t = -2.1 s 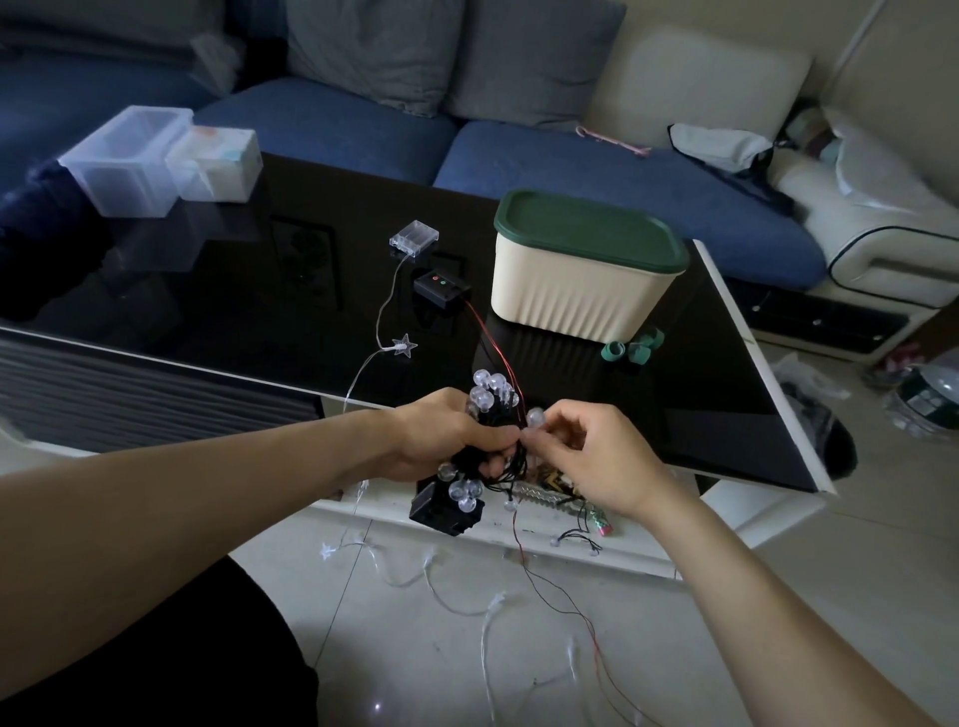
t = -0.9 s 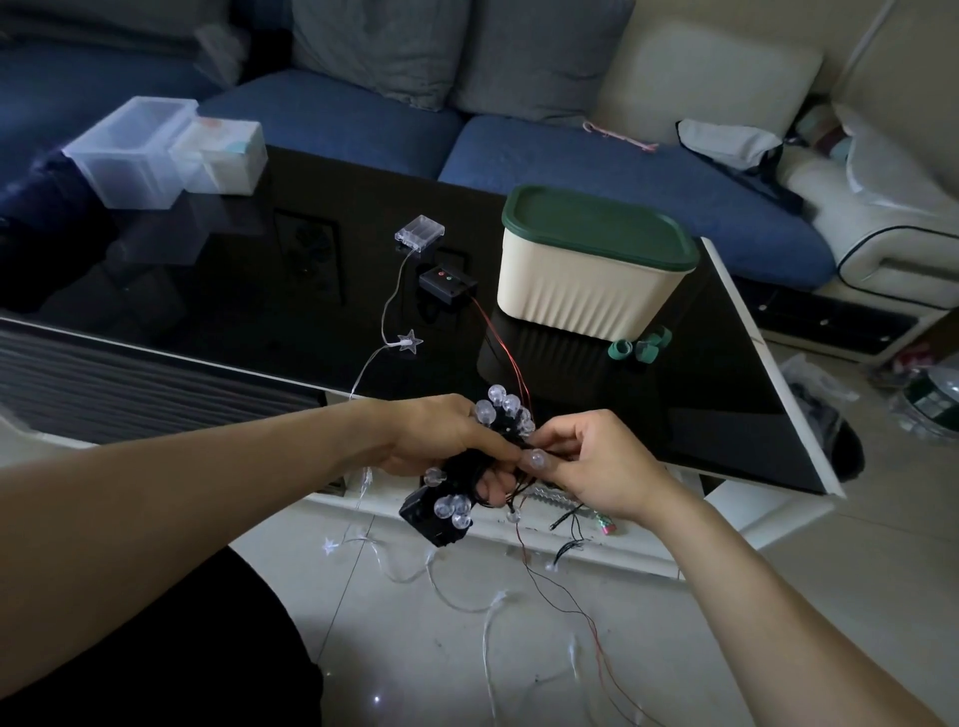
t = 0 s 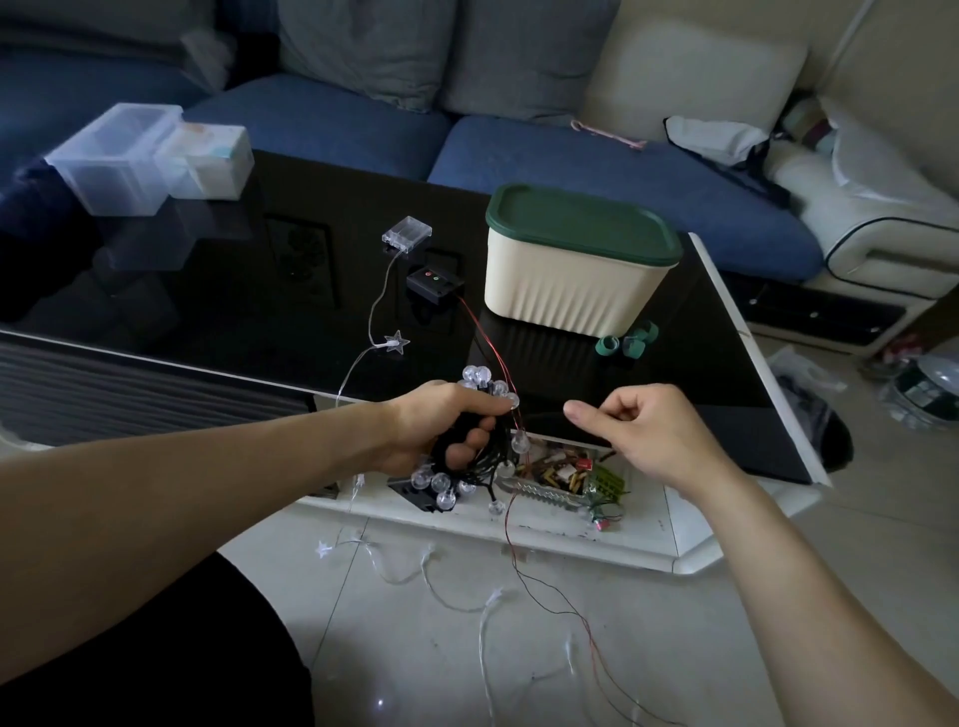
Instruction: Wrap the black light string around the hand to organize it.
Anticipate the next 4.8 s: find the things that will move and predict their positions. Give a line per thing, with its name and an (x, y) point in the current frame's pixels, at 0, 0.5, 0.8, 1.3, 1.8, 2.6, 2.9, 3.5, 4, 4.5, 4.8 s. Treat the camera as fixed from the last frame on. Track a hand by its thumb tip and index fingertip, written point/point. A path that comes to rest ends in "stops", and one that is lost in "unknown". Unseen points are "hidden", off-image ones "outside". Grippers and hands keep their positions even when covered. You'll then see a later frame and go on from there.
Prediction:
black light string with clear globe bulbs: (469, 442) (456, 446) (465, 437) (467, 418) (438, 388) (467, 444) (460, 437) (434, 361) (487, 475) (460, 501) (402, 569)
left hand: (512, 405)/(484, 425) (505, 418)/(478, 433) (509, 405)/(500, 420) (503, 377)/(510, 394) (445, 337)/(456, 348) (508, 417)/(512, 435) (496, 409)/(501, 426) (447, 318)/(463, 322) (529, 441)/(545, 486) (531, 429)/(515, 516) (436, 527)/(397, 550)
right hand: (566, 401)/(595, 438) (508, 441)/(511, 462) (502, 464)/(500, 483) (520, 450)/(522, 451) (507, 460)/(520, 498) (491, 457)/(484, 448) (507, 442)/(524, 459) (479, 480)/(516, 498) (488, 507)/(495, 524) (469, 485)/(506, 507) (498, 522)/(529, 557)

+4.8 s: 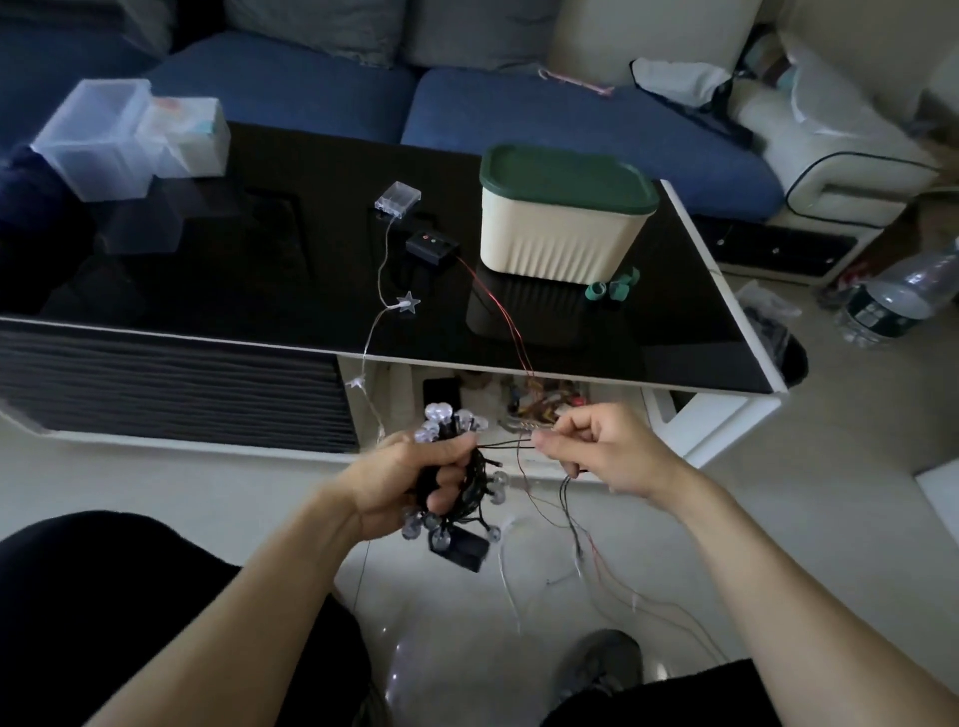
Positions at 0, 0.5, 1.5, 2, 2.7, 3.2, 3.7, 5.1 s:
black light string with clear globe bulbs: (456, 480) (408, 497) (500, 542) (498, 531) (460, 505) (466, 513) (485, 524) (514, 509)
left hand: (480, 445)/(450, 466) (399, 448)/(405, 469) (502, 474)/(521, 533) (527, 514)/(522, 536) (470, 460)/(482, 486) (473, 464)/(479, 487) (511, 497)/(525, 512) (538, 503)/(520, 534)
right hand: (528, 437)/(555, 461) (512, 516)/(523, 510) (520, 492)/(540, 505) (525, 481)/(543, 515) (503, 519)/(526, 555) (534, 516)/(534, 514) (503, 550)/(521, 573) (524, 537)/(512, 434)

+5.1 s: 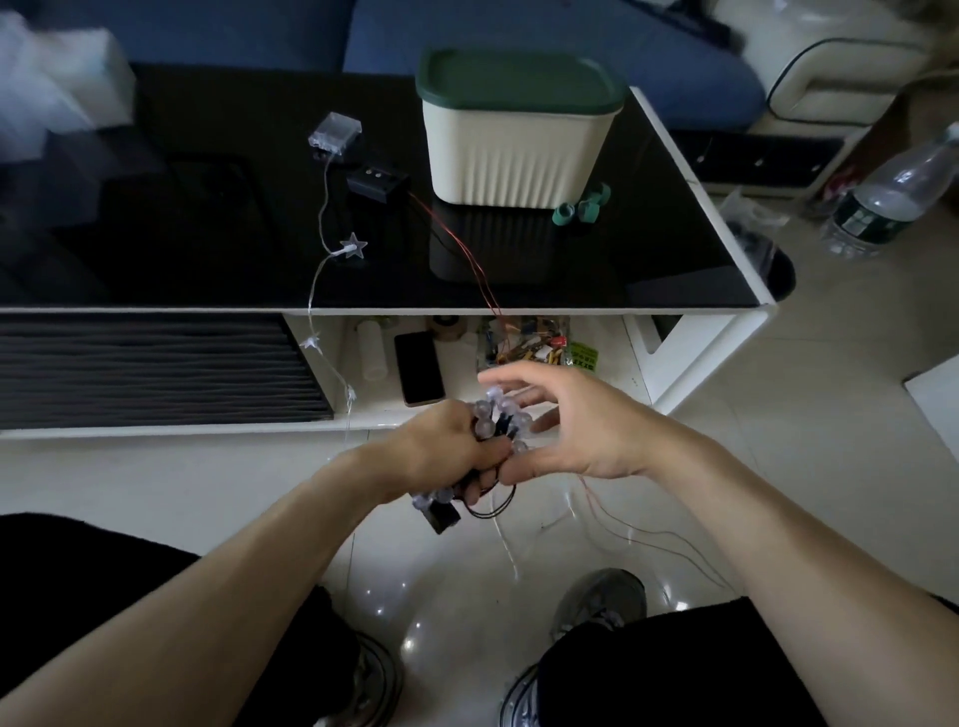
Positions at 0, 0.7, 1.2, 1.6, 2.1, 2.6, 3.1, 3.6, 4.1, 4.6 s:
black light string with clear globe bulbs: (482, 453) (445, 361) (466, 314) (471, 318) (482, 298) (498, 296) (483, 291) (487, 295) (490, 297) (493, 308)
left hand: (509, 443)/(491, 478) (459, 390)/(457, 386) (488, 345)/(469, 340) (469, 351)/(453, 332) (479, 299)/(467, 249) (500, 306)/(492, 300) (481, 294)/(479, 296) (482, 313)/(483, 278) (473, 315)/(469, 305) (490, 325)/(481, 335)
right hand: (494, 481)/(475, 372) (446, 394)/(419, 309) (461, 338)/(461, 281) (474, 348)/(482, 291) (492, 304)/(507, 274) (497, 294)/(491, 272) (485, 306)/(473, 272) (492, 307)/(468, 272) (499, 315)/(484, 285) (504, 318)/(491, 288)

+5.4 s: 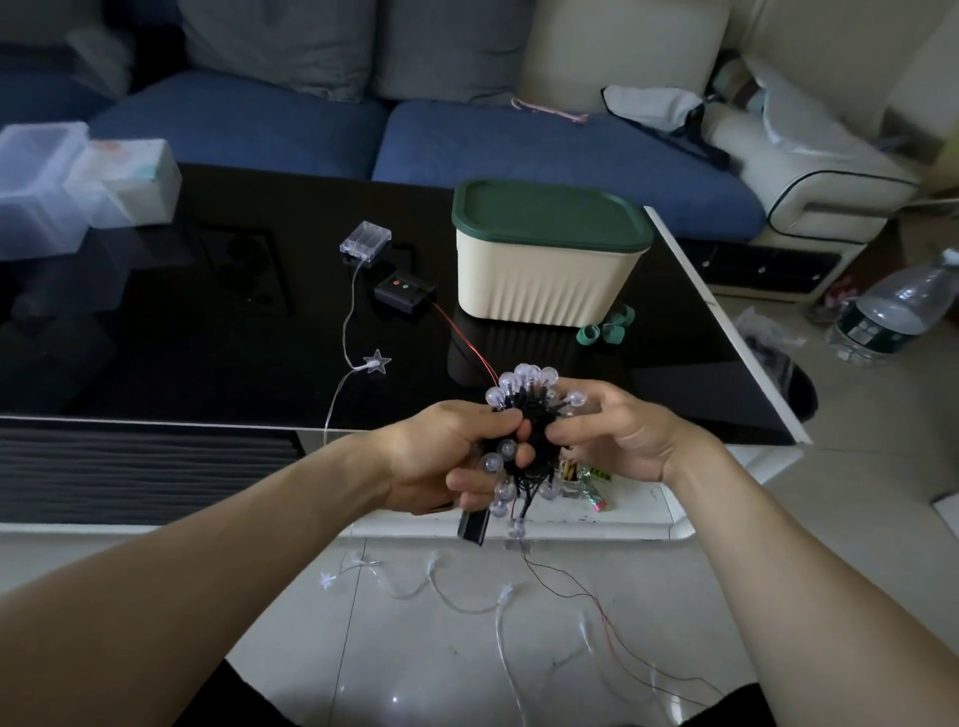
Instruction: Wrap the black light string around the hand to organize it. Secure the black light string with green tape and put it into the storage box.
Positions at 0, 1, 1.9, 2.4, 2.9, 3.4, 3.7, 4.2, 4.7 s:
black light string with clear globe bulbs: (529, 435) (512, 419) (481, 407) (480, 405) (489, 413) (510, 438) (508, 437) (516, 414) (496, 402)
green tape strip: (587, 336) (571, 357) (502, 406) (511, 434) (526, 432) (506, 422) (512, 418) (503, 403) (493, 405)
left hand: (522, 422)/(522, 444) (511, 411)/(515, 429) (507, 384)/(518, 413) (516, 420)/(496, 426) (522, 416)/(508, 434) (493, 487)/(553, 475) (516, 436)/(558, 457) (504, 387)/(523, 436) (482, 380)/(498, 423)
right hand: (541, 441)/(511, 416) (572, 361)/(563, 350) (510, 406)/(500, 407) (505, 422)/(530, 455) (526, 448)/(525, 449) (514, 425)/(501, 421) (512, 425)/(497, 421) (496, 400)/(523, 448) (495, 411)/(495, 421)

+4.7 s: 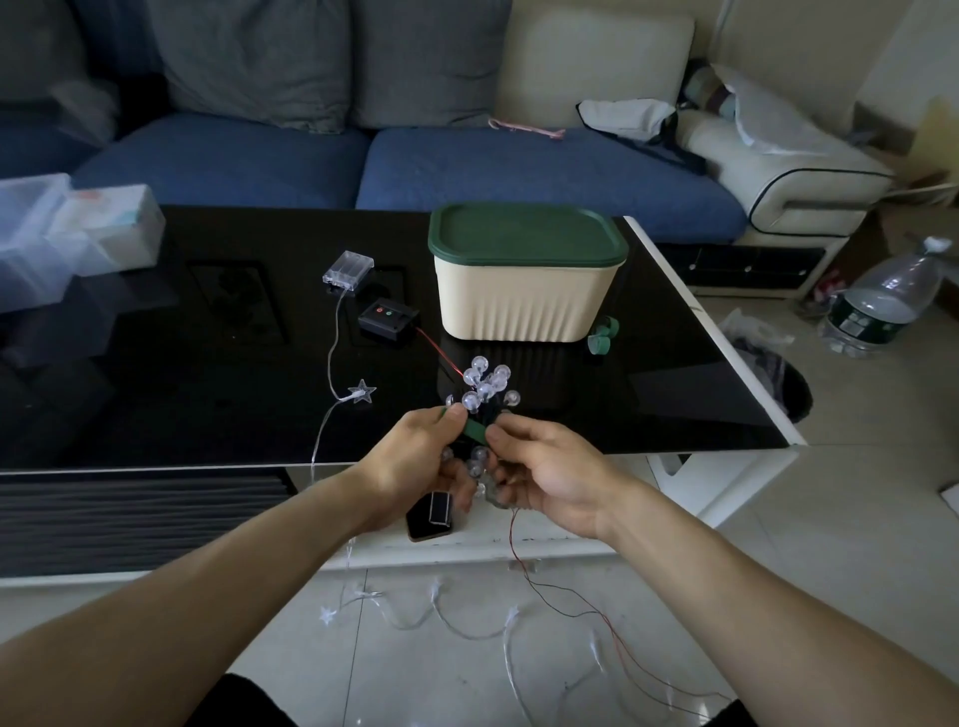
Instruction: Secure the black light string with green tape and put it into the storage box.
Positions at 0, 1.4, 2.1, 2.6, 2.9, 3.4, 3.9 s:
black light string with clear globe bulbs: (479, 426) (484, 409) (502, 428) (496, 422) (494, 419) (498, 428) (489, 436)
green tape strip: (475, 430) (474, 408) (493, 423) (484, 427) (486, 418) (492, 420) (484, 421)
left hand: (465, 405)/(483, 447) (461, 385)/(478, 433) (493, 413)/(506, 445) (481, 419)/(505, 439) (479, 410)/(508, 438) (486, 413)/(508, 450) (472, 412)/(485, 444)
right hand: (480, 435)/(479, 446) (477, 413)/(484, 418) (491, 423)/(498, 427) (488, 425)/(490, 431) (500, 417)/(491, 419) (504, 423)/(495, 426) (494, 434)/(480, 433)

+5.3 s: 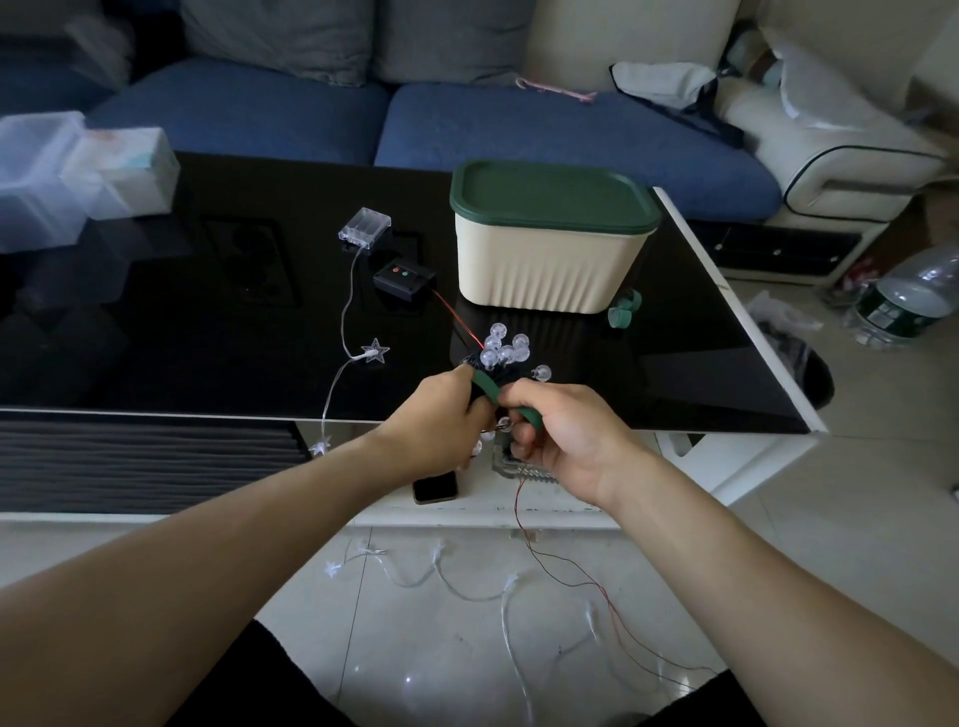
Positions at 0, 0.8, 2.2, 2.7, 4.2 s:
black light string with clear globe bulbs: (499, 390) (514, 400) (512, 399) (507, 411) (528, 400)
green tape strip: (491, 390) (506, 385) (505, 380) (498, 391) (521, 382)
left hand: (483, 393)/(479, 407) (503, 383)/(503, 374) (488, 381)/(516, 390) (485, 388)/(510, 397) (506, 378)/(518, 386)
right hand: (496, 399)/(501, 406) (506, 400)/(517, 401) (509, 393)/(504, 398) (502, 412)/(497, 410) (522, 404)/(516, 403)

